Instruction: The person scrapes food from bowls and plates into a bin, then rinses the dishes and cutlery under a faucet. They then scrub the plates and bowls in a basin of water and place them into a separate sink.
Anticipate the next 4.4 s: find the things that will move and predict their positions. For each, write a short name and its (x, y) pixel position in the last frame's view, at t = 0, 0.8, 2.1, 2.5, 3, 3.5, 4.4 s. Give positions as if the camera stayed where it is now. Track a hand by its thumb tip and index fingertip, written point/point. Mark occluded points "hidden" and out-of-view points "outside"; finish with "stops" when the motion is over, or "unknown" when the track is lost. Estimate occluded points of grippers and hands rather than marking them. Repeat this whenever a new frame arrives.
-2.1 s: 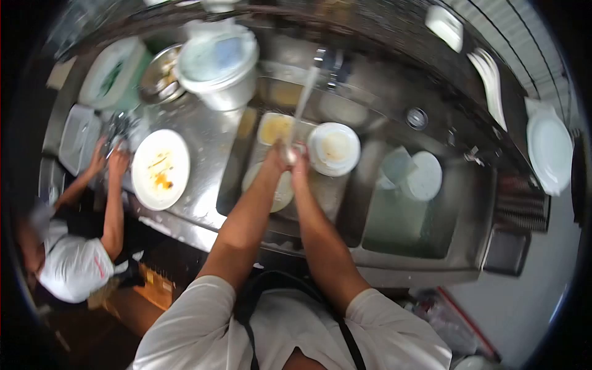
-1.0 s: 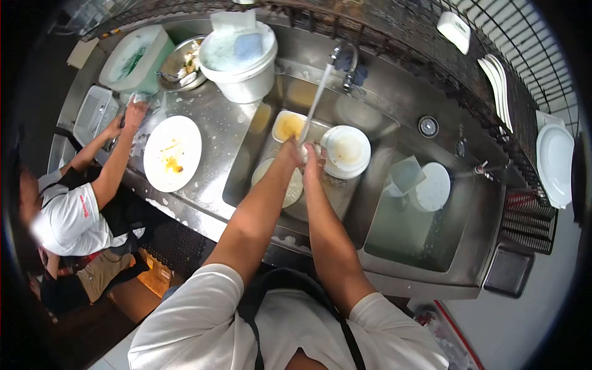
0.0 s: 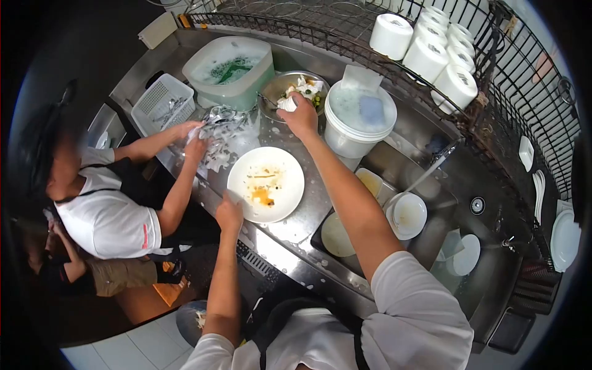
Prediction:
large white plate with sauce stains: (265, 184) (334, 197) (365, 239) (344, 229) stops
left hand: (239, 203)/(224, 190) (303, 210)/(304, 193) (343, 213)/(342, 211) (332, 220)/(330, 216) (353, 202)/(359, 195) (334, 193)/(331, 175) (335, 193)/(333, 175)
right hand: (279, 113)/(291, 96) (384, 190)/(397, 182) (381, 239)/(385, 237) (373, 222)/(369, 221) (439, 156)/(433, 148) (372, 223)/(370, 223) (367, 227)/(369, 228)

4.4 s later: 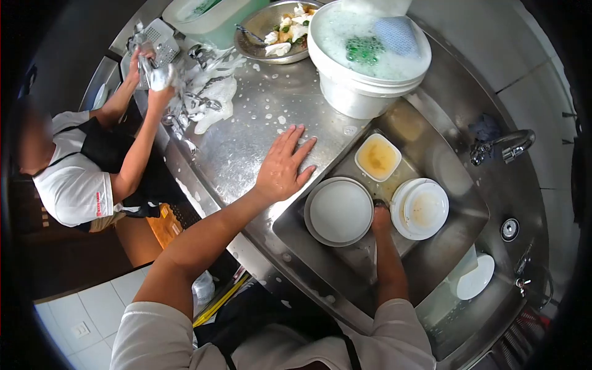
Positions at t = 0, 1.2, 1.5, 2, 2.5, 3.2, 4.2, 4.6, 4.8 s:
crumpled white napkin: (278, 49) (237, 131) (194, 238) hidden hidden hidden hidden hidden hidden
stainless steel bowl: (278, 32) (244, 108) (188, 227) (147, 298) (159, 292) (176, 276) (270, 37) stops
left hand: (313, 167)/(314, 139) (220, 150)/(236, 142) (185, 264)/(193, 255) (161, 300)/(147, 305) (170, 294)/(157, 294) (167, 289)/(168, 285) (264, 102)/(271, 99) (303, 153)/(301, 135) (306, 154)/(301, 133)
right hand: (371, 211)/(373, 213) (373, 329)/(374, 326) (374, 313)/(378, 310) (372, 318)/(377, 314) (385, 307)/(390, 302) (372, 320)/(373, 317) stops

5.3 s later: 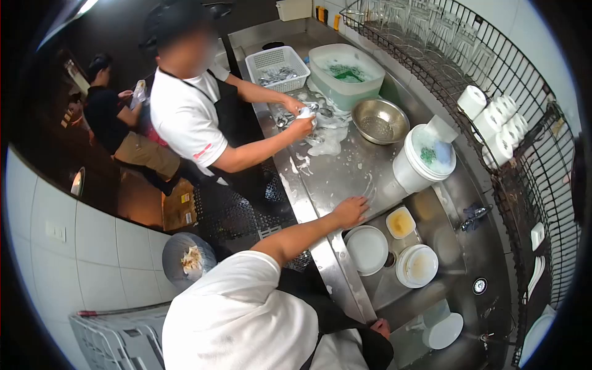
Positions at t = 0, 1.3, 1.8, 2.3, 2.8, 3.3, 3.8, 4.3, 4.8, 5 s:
translucent plastic jug scoop: (433, 315) (433, 315) (433, 315) (433, 315) (420, 330) (426, 330) (447, 324) (469, 319) (406, 335) (402, 331)
left hand: (364, 217)/(368, 205) (257, 300)/(259, 300) (293, 289)/(292, 280) (317, 300)/(321, 293) (293, 336)/(295, 330) (420, 293)/(419, 286) (431, 287)/(432, 280) (445, 284)/(444, 280) (385, 272)/(382, 266) (383, 276)/(380, 270)
right hand: (381, 320)/(380, 322) (397, 340)/(396, 340) (404, 362)/(403, 362) (427, 326)/(422, 330) (411, 331)/(413, 334) (424, 345)/(422, 345) (454, 336)/(449, 344) (468, 327)/(464, 338) (405, 341)/(403, 345) (402, 340)/(399, 341)

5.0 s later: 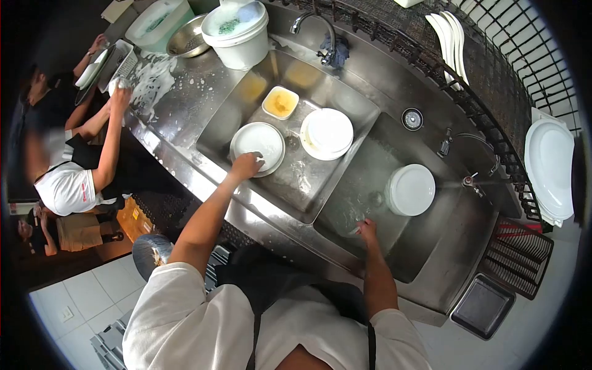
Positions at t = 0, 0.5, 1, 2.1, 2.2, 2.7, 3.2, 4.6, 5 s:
translucent plastic jug scoop: (352, 211) (362, 198) (355, 197) (368, 230) (369, 228) (362, 226) (364, 227) (363, 241) (364, 242)
left hand: (264, 161)/(262, 158) (337, 143)/(333, 146) (340, 156)/(340, 155) (293, 146)/(291, 144) (292, 139)/(292, 134) (295, 132)/(293, 134) (199, 185)/(198, 182) (216, 273)/(218, 274) (213, 253)/(216, 254)
right hand: (360, 221)/(359, 223) (381, 219)/(377, 221) (371, 215)/(367, 218) (364, 248)/(368, 255) (353, 252)/(361, 255) (347, 252)/(356, 253) (348, 244)/(355, 243) (351, 258)/(356, 255) (351, 255)/(358, 257)

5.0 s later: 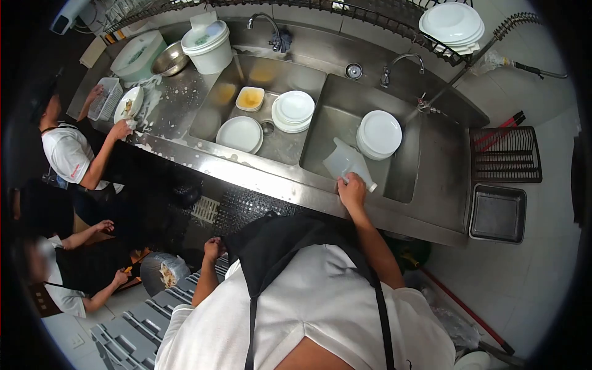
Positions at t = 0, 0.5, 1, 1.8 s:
translucent plastic jug scoop: (348, 164) (386, 178) (362, 173) (331, 157)
left hand: (218, 237)/(220, 238) (216, 266)/(218, 267) (253, 288)/(255, 286) (235, 180)/(221, 178)
right hand: (341, 179)/(348, 179) (376, 185)/(384, 183) (370, 180)/(379, 180) (353, 85)/(358, 79)

